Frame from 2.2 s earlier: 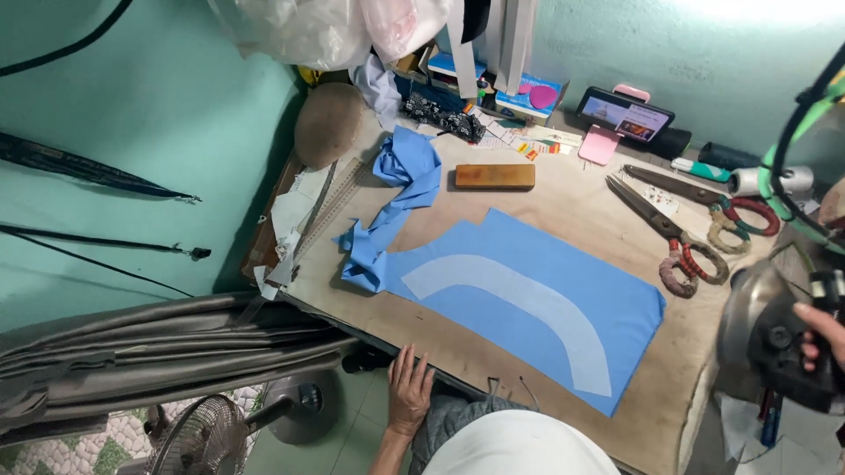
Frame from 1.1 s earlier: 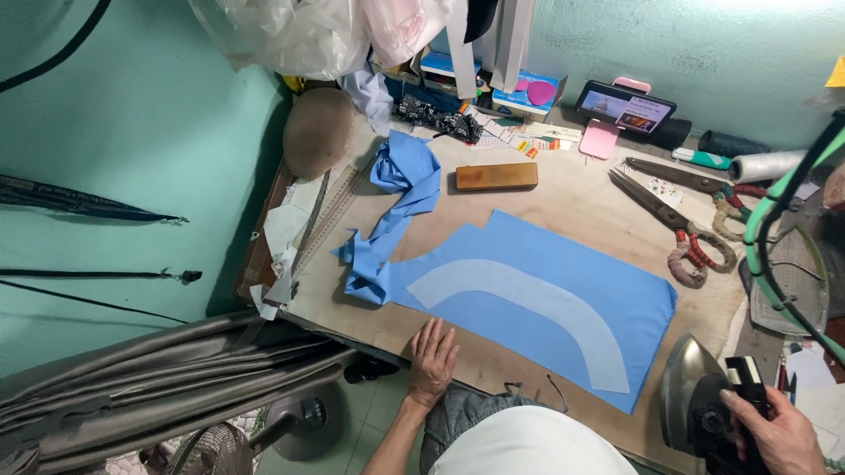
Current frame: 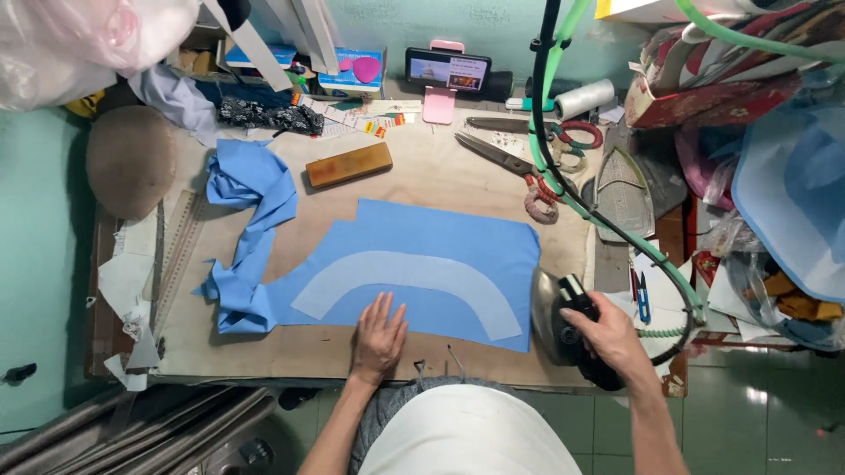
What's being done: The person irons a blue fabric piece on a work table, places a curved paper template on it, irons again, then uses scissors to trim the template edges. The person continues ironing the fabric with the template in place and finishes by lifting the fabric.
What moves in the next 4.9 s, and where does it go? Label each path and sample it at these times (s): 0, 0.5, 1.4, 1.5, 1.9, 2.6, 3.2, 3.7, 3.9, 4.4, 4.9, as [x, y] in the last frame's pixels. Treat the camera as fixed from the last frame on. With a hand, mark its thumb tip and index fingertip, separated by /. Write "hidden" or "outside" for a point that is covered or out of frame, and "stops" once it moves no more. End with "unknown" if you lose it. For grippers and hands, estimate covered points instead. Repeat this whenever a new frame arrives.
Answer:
black and silver steam iron: [572, 326] [500, 303] [486, 299] [494, 302] [478, 302] [414, 271] [365, 267] [319, 286] [312, 294] [308, 301] [377, 319]
left hand: [407, 322]/[406, 306] [440, 295]/[439, 281] [433, 304]/[431, 277] [432, 304]/[428, 276] [415, 290]/[413, 267] [377, 283]/[374, 261] [349, 305]/[331, 287] [320, 328]/[303, 313] [290, 339]/[280, 326] [280, 345]/[265, 332] [278, 343]/[263, 330]
right hand: [564, 312]/[572, 310] [501, 303]/[509, 291] [485, 312]/[491, 297] [496, 316]/[503, 301] [476, 317]/[484, 304] [410, 286]/[419, 271] [352, 284]/[355, 258] [306, 302]/[306, 278] [296, 312]/[302, 288] [293, 312]/[300, 294] [376, 327]/[373, 309]

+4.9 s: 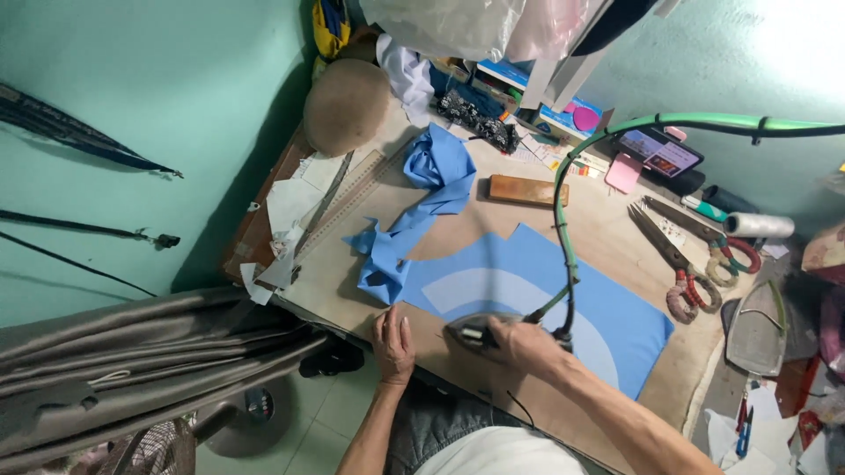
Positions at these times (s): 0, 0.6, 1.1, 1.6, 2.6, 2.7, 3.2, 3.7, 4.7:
black and silver steam iron: [495, 338] [446, 301] [526, 289] [525, 295] [479, 288] [518, 296] [609, 380] [606, 363] [603, 339]
right hand: [493, 345]/[494, 326] [437, 312]/[438, 294] [520, 291]/[513, 270] [509, 296]/[527, 288] [461, 289]/[477, 284] [501, 298]/[510, 288] [612, 374]/[624, 382] [598, 360]/[615, 363] [590, 334]/[601, 331]

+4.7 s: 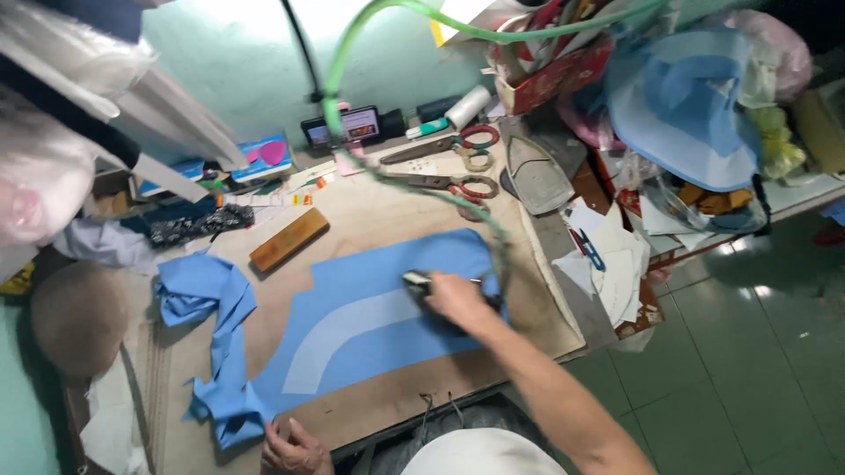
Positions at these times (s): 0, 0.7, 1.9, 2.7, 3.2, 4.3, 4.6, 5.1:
black and silver steam iron: [442, 296] [445, 310] [333, 380] [525, 188] [539, 165] [543, 158] stops
triangular white interfacing scrap: [574, 269] [574, 269] [574, 269] [574, 269] [574, 269] [574, 269] [574, 269] [580, 299]
left hand: [289, 421]/[270, 425] [293, 422]/[269, 423] [283, 442]/[275, 424] [367, 424]/[348, 425] [490, 342]/[489, 328] [564, 285]/[561, 283] [573, 290]/[569, 289] [575, 291]/[576, 294]
right hand: [430, 302]/[437, 290] [435, 316]/[449, 306] [313, 394]/[307, 389] [512, 176]/[527, 177] [521, 142]/[535, 124] [590, 272]/[589, 268] [595, 279]/[598, 280] [594, 298]/[587, 295]

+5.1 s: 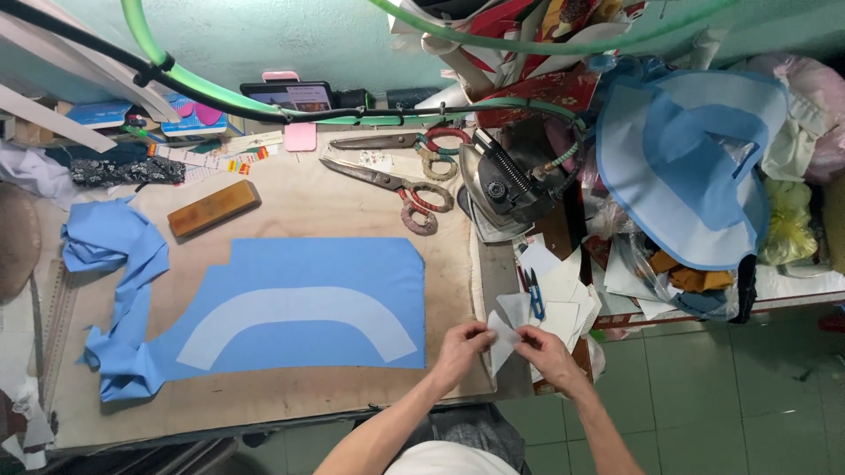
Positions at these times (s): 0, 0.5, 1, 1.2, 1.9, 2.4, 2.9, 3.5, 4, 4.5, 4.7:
large shears with red and pink wrapped handles: [393, 183] [393, 183] [394, 186] [391, 207] [404, 400] [401, 396] [383, 404] [385, 403] [391, 394] [387, 393] [383, 394]
triangular white interfacing scrap: [500, 340] [339, 373] [293, 375] [287, 378] [289, 374] [287, 374] [290, 373] [290, 373] [287, 373] [285, 372] [301, 366]
left hand: [492, 332]/[494, 336] [329, 374]/[329, 373] [275, 391]/[265, 387] [276, 389]/[267, 384] [280, 382]/[267, 379] [278, 383]/[264, 378] [280, 382]/[266, 377] [280, 383]/[267, 378] [278, 383]/[266, 378] [265, 382]/[259, 375] [281, 363]/[277, 360]
right hand: [514, 344]/[510, 338] [423, 233]/[417, 227] [425, 198]/[425, 209] [422, 234]/[431, 253] [442, 399]/[438, 415] [435, 396]/[427, 404] [415, 412]/[412, 417] [419, 410]/[414, 417] [426, 391]/[418, 407] [420, 391]/[412, 405] [416, 391]/[408, 398]

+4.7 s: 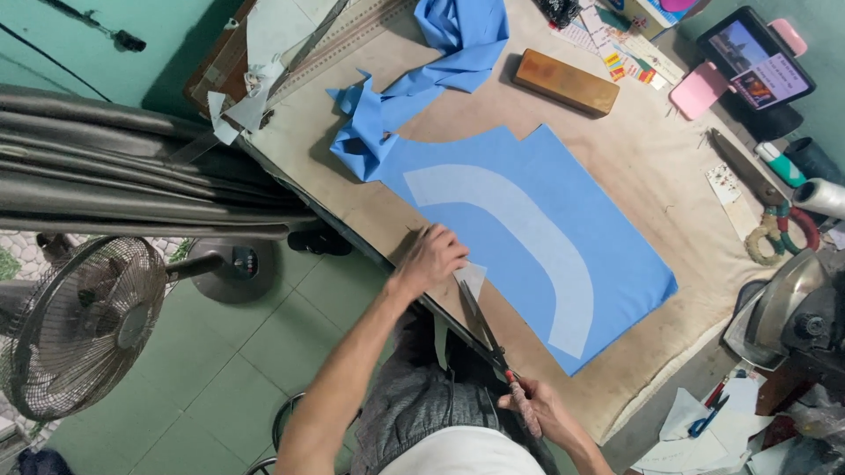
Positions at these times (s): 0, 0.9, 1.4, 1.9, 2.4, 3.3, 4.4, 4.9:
large shears with red and pink wrapped handles: [499, 356] [500, 350] [502, 343] [501, 335] [502, 326] [500, 319] [532, 354] [622, 371]
right hand: [522, 378]/[509, 376] [521, 376]/[508, 372] [523, 367]/[506, 386] [521, 364]/[505, 367] [513, 364]/[516, 380] [526, 345]/[510, 358] [561, 380]/[555, 402] [618, 395]/[603, 401]

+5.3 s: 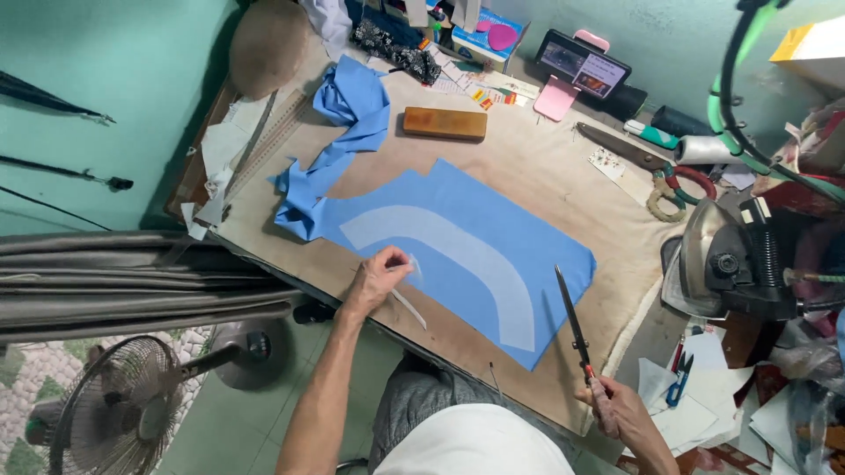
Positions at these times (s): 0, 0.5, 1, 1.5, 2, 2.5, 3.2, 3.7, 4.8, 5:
large shears with red and pink wrapped handles: [581, 346] [578, 361] [633, 255] [629, 220] stops
triangular white interfacing scrap: [413, 267] [551, 217] [559, 197] stops
thin white interfacing strip: [409, 307] [409, 307] [409, 307] [414, 314] [407, 296] [435, 292] [458, 293] [457, 277] [465, 246] [470, 234]
left hand: [411, 266]/[406, 269] [554, 218]/[550, 216] [451, 227]/[456, 225] [406, 311]/[402, 305] [410, 301]/[407, 301] [433, 304]/[441, 282] [450, 308]/[465, 290] [452, 274]/[465, 281] [452, 245]/[449, 246] [455, 237]/[449, 238]
right hand: [594, 378]/[583, 377] [575, 404]/[570, 399] [618, 293]/[620, 295] [617, 265]/[634, 261] [418, 302]/[414, 289] [443, 297]/[438, 302] [458, 303]/[455, 306] [459, 287]/[455, 286] [475, 261]/[475, 266] [477, 253]/[479, 261]

